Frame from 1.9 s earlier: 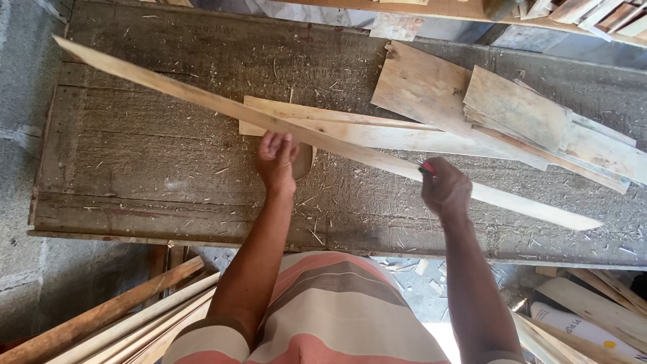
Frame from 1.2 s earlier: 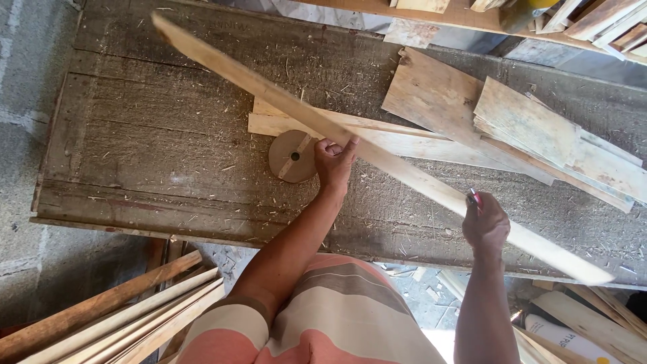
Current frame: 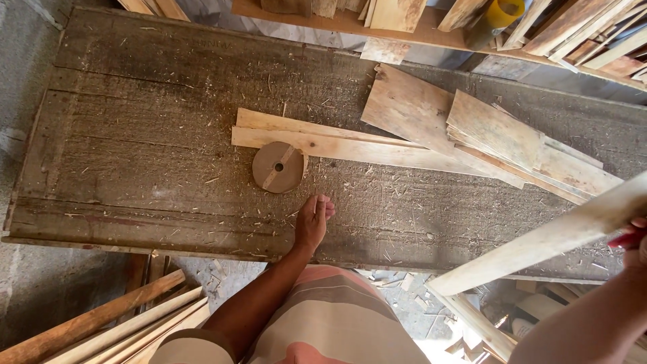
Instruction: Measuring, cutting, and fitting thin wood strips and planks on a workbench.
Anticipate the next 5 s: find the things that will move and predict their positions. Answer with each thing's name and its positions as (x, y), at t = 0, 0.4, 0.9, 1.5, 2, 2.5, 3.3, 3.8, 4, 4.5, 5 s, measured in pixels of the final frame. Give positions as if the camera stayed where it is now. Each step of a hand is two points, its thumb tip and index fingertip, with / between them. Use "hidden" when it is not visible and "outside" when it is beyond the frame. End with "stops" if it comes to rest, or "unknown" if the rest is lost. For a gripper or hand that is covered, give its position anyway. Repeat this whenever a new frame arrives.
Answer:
long pale wood strip: (591, 220) (581, 183) (543, 155) (392, 189) (386, 195) (368, 207) (269, 238) (263, 241) (270, 240) (267, 232) (271, 229)
red utility knife: (629, 239) (629, 202) (607, 175) (453, 199) (442, 190) (422, 192) (308, 224) (308, 228) (310, 228) (338, 232) (344, 233)
left hand: (320, 197)/(329, 201) (323, 206)/(327, 211) (360, 244)/(350, 253) (322, 179)/(305, 168) (290, 178)/(285, 189) (251, 195)/(257, 184) (145, 250)/(138, 256) (211, 246)/(184, 227) (231, 248)/(199, 223) (241, 241)/(213, 215) (239, 238)/(217, 215)
right hand: outside/(646, 203) (626, 180)/(623, 181) (595, 152)/(588, 158) (429, 197)/(430, 199) (414, 192)/(416, 200) (398, 201)/(401, 201) (270, 242)/(280, 233) (272, 243)/(279, 228) (282, 238)/(290, 226) (329, 245)/(334, 229) (345, 248)/(347, 234)

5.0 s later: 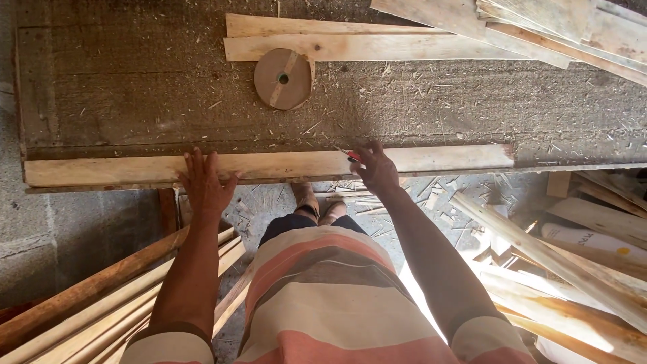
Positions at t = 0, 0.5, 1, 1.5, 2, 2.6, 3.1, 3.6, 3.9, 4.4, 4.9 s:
long pale wood strip: (278, 165) (283, 167) (277, 160) (246, 133) stops
red utility knife: (355, 159) (353, 156) (354, 152) (376, 135) (377, 137) (367, 130) stops
stack of wide veneer sheets: (526, 22) (526, 22) (526, 22) (526, 22) (517, 3) outside (519, 49) (530, 65) (541, 69) (544, 63) (540, 60)
long pale wood strip: (339, 27) (339, 27) (339, 27) (339, 27) (339, 27) (339, 27) (339, 27) (370, 28) (376, 29) outside outside
left hand: (241, 172)/(213, 151) (235, 174)/(213, 152) (236, 171)/(207, 147) (330, 75)/(314, 53) (388, 16)/outside (392, 1)/outside (397, 89)/(400, 90) (332, 30)/(349, 1) (343, 18)/(345, 12) outside outside
right hand: (353, 167)/(354, 152) (354, 170)/(354, 149) (349, 157)/(359, 136) (387, 123)/(389, 116) (402, 126)/(406, 105) (454, 85)/(468, 69) (483, 77)/(479, 77) (497, 100)/(491, 92) (501, 108)/(491, 99) (504, 107)/(488, 105) (492, 101)/(494, 112)

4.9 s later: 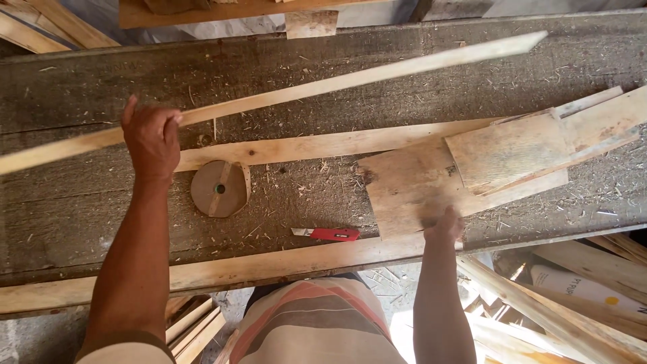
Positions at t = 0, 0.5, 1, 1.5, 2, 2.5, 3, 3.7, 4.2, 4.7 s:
stack of wide veneer sheets: (495, 162) (476, 169) stops
long pale wood strip: (273, 97) (263, 145) (292, 156) (295, 173) (296, 178) (279, 171) (272, 173) (281, 172) (301, 143) (257, 91)
left hand: (175, 110)/(180, 120) (190, 156)/(196, 161) (236, 175)/(238, 175) (219, 193)/(219, 177) (229, 194)/(229, 187) (191, 178)/(196, 177) (161, 188)/(169, 190) (167, 186)/(175, 181) (133, 235)/(114, 238) (153, 225)/(127, 241)
right hand: (451, 208)/(456, 212) (397, 189)/(422, 180) (358, 141)/(351, 141) (367, 154)/(361, 143) (368, 158)/(367, 145) (362, 159)/(358, 148) (353, 161)/(354, 151) (359, 158)/(354, 150) (349, 141)/(348, 131) (294, 95)/(290, 87)

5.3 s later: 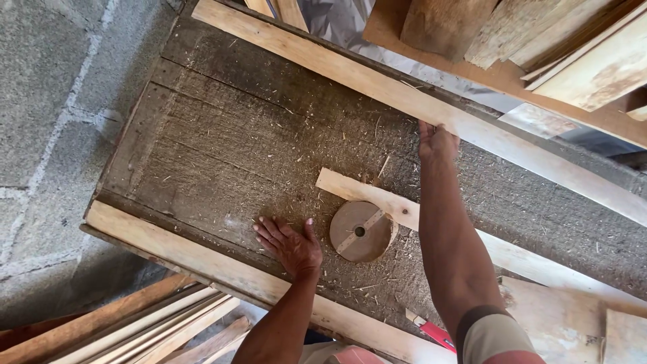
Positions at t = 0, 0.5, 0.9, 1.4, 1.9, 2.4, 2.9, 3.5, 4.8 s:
long pale wood strip: (425, 107) (411, 95) (412, 93) (411, 96) (411, 96) (411, 96) (411, 96) (415, 97) (417, 97)
small stained veneer piece: (539, 120) (539, 120) (539, 120) (539, 120) (533, 134) (611, 118) (616, 100) (611, 121) (611, 121)
left hand: (306, 217)/(271, 214) (310, 215)/(272, 212) (312, 216)/(272, 212) (313, 216)/(271, 212) (315, 218)/(273, 213) (317, 218)/(276, 213) (316, 219)/(276, 214) (318, 217)/(276, 213) (323, 216)/(282, 209)
right hand: (445, 124)/(449, 120) (429, 109)/(431, 106) (428, 108)/(423, 110) (507, 127)/(530, 127) (545, 146)/(558, 138) outside/(642, 119) outside/(635, 84) (507, 158)/(513, 132) (471, 190)/(469, 181)

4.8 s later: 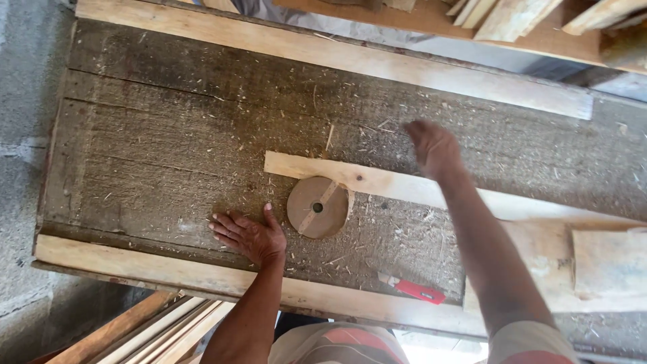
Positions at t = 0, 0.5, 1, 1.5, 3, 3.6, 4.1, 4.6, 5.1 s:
long wood strip with a dark knot: (435, 193) (435, 193) (467, 178) (439, 178) (325, 351) (381, 280) outside outside outside
left hand: (266, 204)/(224, 209) (265, 198)/(226, 205) (267, 196)/(220, 205) (272, 193)/(222, 203) (131, 334)/(186, 312) outside outside outside outside
right hand: (407, 134)/(406, 125) (403, 179)/(394, 156) (419, 150)/(415, 148) (400, 141)/(382, 119) (394, 280)/(464, 306) (386, 285)/(382, 275) outside (180, 362)/(168, 343) (223, 306)/(216, 294)

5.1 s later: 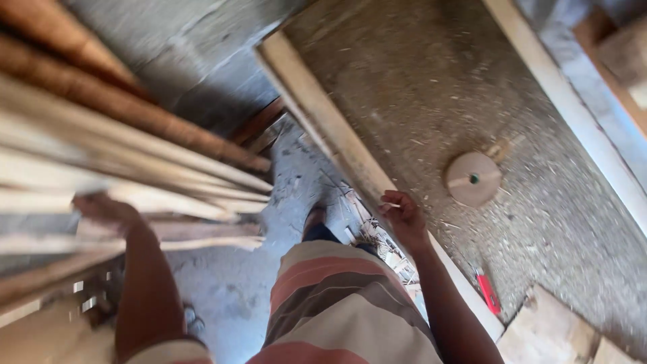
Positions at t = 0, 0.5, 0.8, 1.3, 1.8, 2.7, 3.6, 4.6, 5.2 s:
long wood strip with a dark knot: (101, 190) (248, 193) stops
short mottled wood strip: hidden hidden hidden hidden outside outside outside (616, 104) (412, 93)
right hand: (387, 207)/(385, 194) (479, 223)/(482, 211) (628, 214)/(637, 203) outside outside outside outside (608, 109)/(624, 97) (426, 117)/(430, 110)

